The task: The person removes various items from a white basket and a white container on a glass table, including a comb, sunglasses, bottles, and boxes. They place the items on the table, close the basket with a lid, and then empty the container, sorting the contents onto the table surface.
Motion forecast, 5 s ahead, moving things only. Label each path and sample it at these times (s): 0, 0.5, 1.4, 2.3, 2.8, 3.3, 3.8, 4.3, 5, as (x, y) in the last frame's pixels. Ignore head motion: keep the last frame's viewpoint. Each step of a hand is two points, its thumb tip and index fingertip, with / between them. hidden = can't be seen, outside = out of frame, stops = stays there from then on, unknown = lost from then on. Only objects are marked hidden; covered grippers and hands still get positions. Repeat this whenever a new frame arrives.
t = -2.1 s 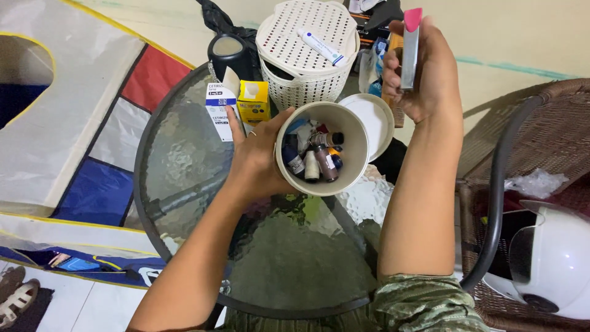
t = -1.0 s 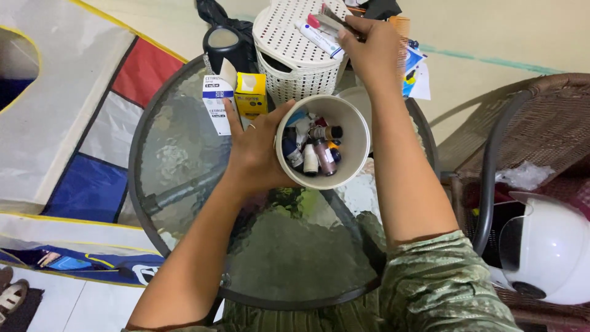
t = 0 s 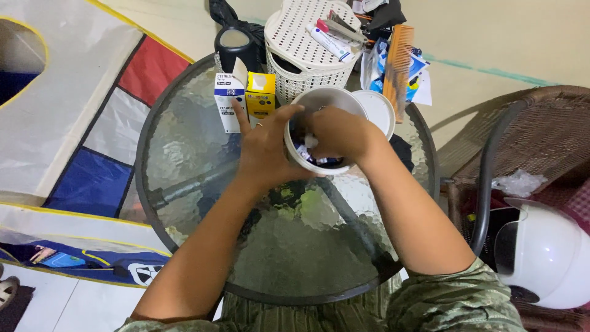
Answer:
white plastic bucket: (325, 132) (325, 137) (321, 177) (298, 176) (310, 151) (317, 150) (314, 145) (319, 146) (310, 145)
small red bottle: hidden hidden (332, 200) (311, 202) hidden hidden hidden hidden (322, 152)
small blue bottle with white label: hidden hidden (296, 184) (273, 184) (287, 159) (294, 150) (294, 154) (300, 151) (364, 103)
left hand: (326, 172)/(302, 103) (320, 172)/(303, 112) (290, 209)/(302, 142) (268, 211)/(291, 125) (297, 188)/(300, 111) (302, 183)/(304, 112) (305, 182)/(299, 104) (307, 181)/(305, 104) (295, 181)/(291, 107)
right hand: (314, 152)/(310, 134) (325, 148)/(303, 126) (362, 85)/(354, 38) (332, 119)/(328, 109) (313, 172)/(294, 140) (288, 169)/(286, 128) (291, 174)/(288, 150) (295, 171)/(291, 150) (348, 117)/(346, 103)

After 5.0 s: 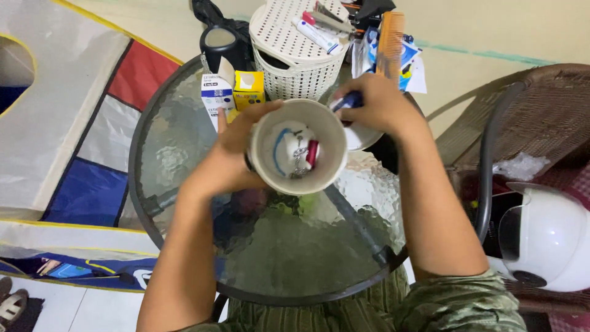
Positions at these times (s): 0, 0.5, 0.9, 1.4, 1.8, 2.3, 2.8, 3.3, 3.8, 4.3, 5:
white plastic bucket: (298, 147) (293, 150) (293, 150) (295, 150) (297, 149) (295, 145) (290, 145) (244, 126) (195, 97) (132, 77) (107, 90)
yellow and green medicine box: (232, 116) (232, 116) (232, 116) (232, 116) (232, 116) (232, 116) (232, 116) (229, 124) (227, 129) (225, 133) (236, 147)
small red bottle: (312, 153) (310, 159) (307, 158) (302, 171) (297, 181) (292, 161) (287, 142) (318, 108) (289, 175) (285, 178) (279, 182)
small blue bottle with white label: (348, 101) (337, 174) (328, 232) (328, 232) (328, 232) (328, 232) (328, 232) (328, 232) hidden hidden hidden
left hand: (285, 184)/(275, 108) (274, 187)/(273, 109) (271, 186)/(273, 108) (288, 190)/(277, 111) (288, 186)/(275, 110) (284, 185)/(273, 108) (283, 187)/(265, 103) (222, 167)/(200, 71) (177, 141)/(130, 62) (158, 117)/(51, 80) (151, 112)/(37, 101)
right hand: (338, 114)/(336, 99) (326, 97)/(308, 102) (327, 97)/(315, 92) (304, 157)/(293, 149) (302, 171)/(302, 163) (298, 177)/(293, 164) (300, 137)/(286, 128) (317, 118)/(313, 99) (320, 202)/(304, 193) (232, 149)/(226, 118) (244, 143)/(237, 121)

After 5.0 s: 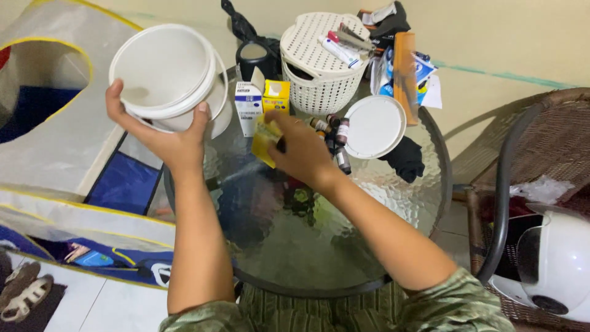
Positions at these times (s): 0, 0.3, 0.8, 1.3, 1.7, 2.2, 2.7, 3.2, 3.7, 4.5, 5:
white plastic bucket: (171, 81) (175, 73) (180, 75) (178, 80) (188, 77) (184, 78) (172, 83) (219, 80) (257, 96) (265, 119) (268, 99)
yellow and green medicine box: (266, 141) (326, 1) outside outside hidden hidden hidden hidden hidden hidden hidden
yellow and white medicine box: (276, 100) (276, 100) (276, 100) (267, 105) (295, 1) outside (304, 5) stops
white and blue cetirizine box: (249, 107) (249, 107) (249, 107) (249, 107) (249, 107) (249, 107) (250, 109) (328, 25) (336, 16) (332, 22) (332, 22)
left hand: (201, 103)/(119, 85) (213, 104)/(128, 90) (230, 107)/(130, 85) (223, 106)/(132, 94) (230, 107)/(139, 90) (229, 108)/(137, 89) (217, 102)/(122, 97) (252, 116)/(180, 79) (266, 129)/(225, 89) (240, 123)/(234, 115) (242, 99)/(238, 76)
right hand: (272, 140)/(268, 120) outside outside (271, 112)/(265, 80) outside outside (250, 114)/(235, 77) (324, 19)/outside (330, 8)/outside (294, 127)/(294, 90) (287, 94)/(286, 80)

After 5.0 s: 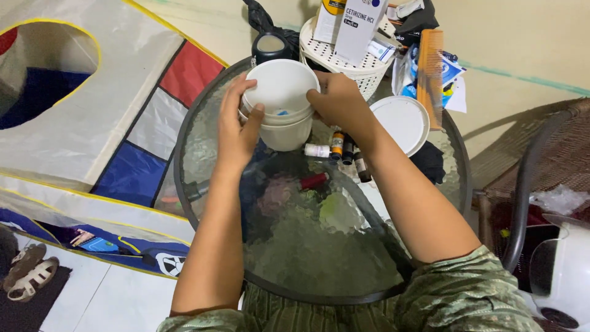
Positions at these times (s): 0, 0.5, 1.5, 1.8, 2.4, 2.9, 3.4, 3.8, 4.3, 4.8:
white plastic bucket: (281, 103) (278, 107) (287, 122) (289, 122) (283, 118) (279, 115) (281, 116) stops
small red bottle: (313, 181) (313, 181) (313, 181) (313, 181) (313, 181) (313, 181) (313, 181) (313, 181) (313, 181) (301, 137)
small blue bottle with white label: hidden hidden (283, 146) (282, 143) (282, 134) (279, 132) (280, 134) (275, 137) stops
small white bottle with black cap: (317, 150) (317, 150) (317, 150) (317, 150) (317, 150) (314, 151) (305, 146) (296, 141) (283, 134) hidden
left hand: (255, 103)/(252, 79) (250, 97)/(243, 83) (259, 116)/(271, 105) (260, 111)/(266, 97) (253, 101)/(262, 88) (248, 98)/(258, 85) (252, 100)/(264, 83) stops
right hand: (301, 99)/(300, 84) (346, 99)/(336, 86) (289, 154)/(276, 146) (291, 145)/(280, 148) (326, 150)/(320, 150) (309, 160)/(308, 149) (296, 129)/(292, 122) (294, 131)/(286, 130) (302, 162)/(298, 162) (289, 153)/(284, 138)

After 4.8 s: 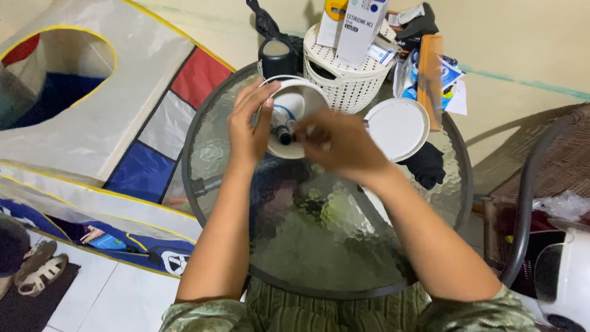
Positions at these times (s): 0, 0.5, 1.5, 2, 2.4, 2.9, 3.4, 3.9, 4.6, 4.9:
small red bottle: (312, 135) (300, 134) (278, 134) stops
mauve bottle with dark cap: (366, 133) (366, 133) (366, 133) (368, 130) (357, 90) (340, 80) (321, 102) hidden hidden hidden
right hand: (300, 150)/(295, 136) (274, 143)/(277, 143) (383, 122)/(380, 111) (363, 134)/(369, 129) (365, 76)/(359, 88) (331, 92)/(334, 86) (322, 111)/(329, 82) (310, 122)/(303, 124) (310, 129)/(308, 138) (304, 131)/(300, 138)

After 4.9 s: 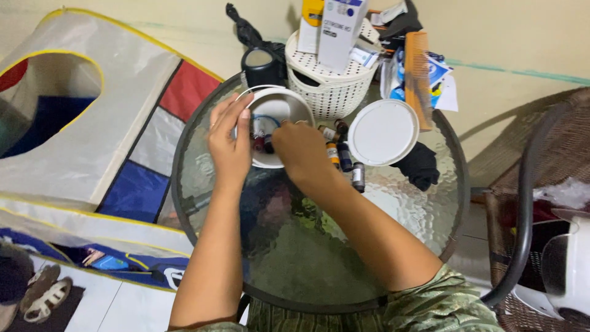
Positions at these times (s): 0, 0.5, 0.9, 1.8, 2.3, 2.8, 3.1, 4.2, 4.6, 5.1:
small dark brown bottle: (341, 128) (341, 128) (341, 128) (341, 128) (340, 127) (338, 126) (340, 118) (276, 133) (245, 140) (246, 139)
left hand: (247, 111)/(254, 96) (242, 110)/(248, 94) (249, 112)/(255, 99) (246, 112)/(253, 98) (246, 112)/(253, 98) (240, 109)/(246, 95) stops
right hand: (289, 139)/(285, 146) (292, 132)/(276, 129) (269, 140)/(267, 130) (294, 138)/(291, 142) (297, 131)/(288, 126) (345, 131)/(339, 118) (348, 114)/(339, 114) (264, 133)/(264, 128) (333, 138)/(338, 138) (331, 134)/(341, 125)

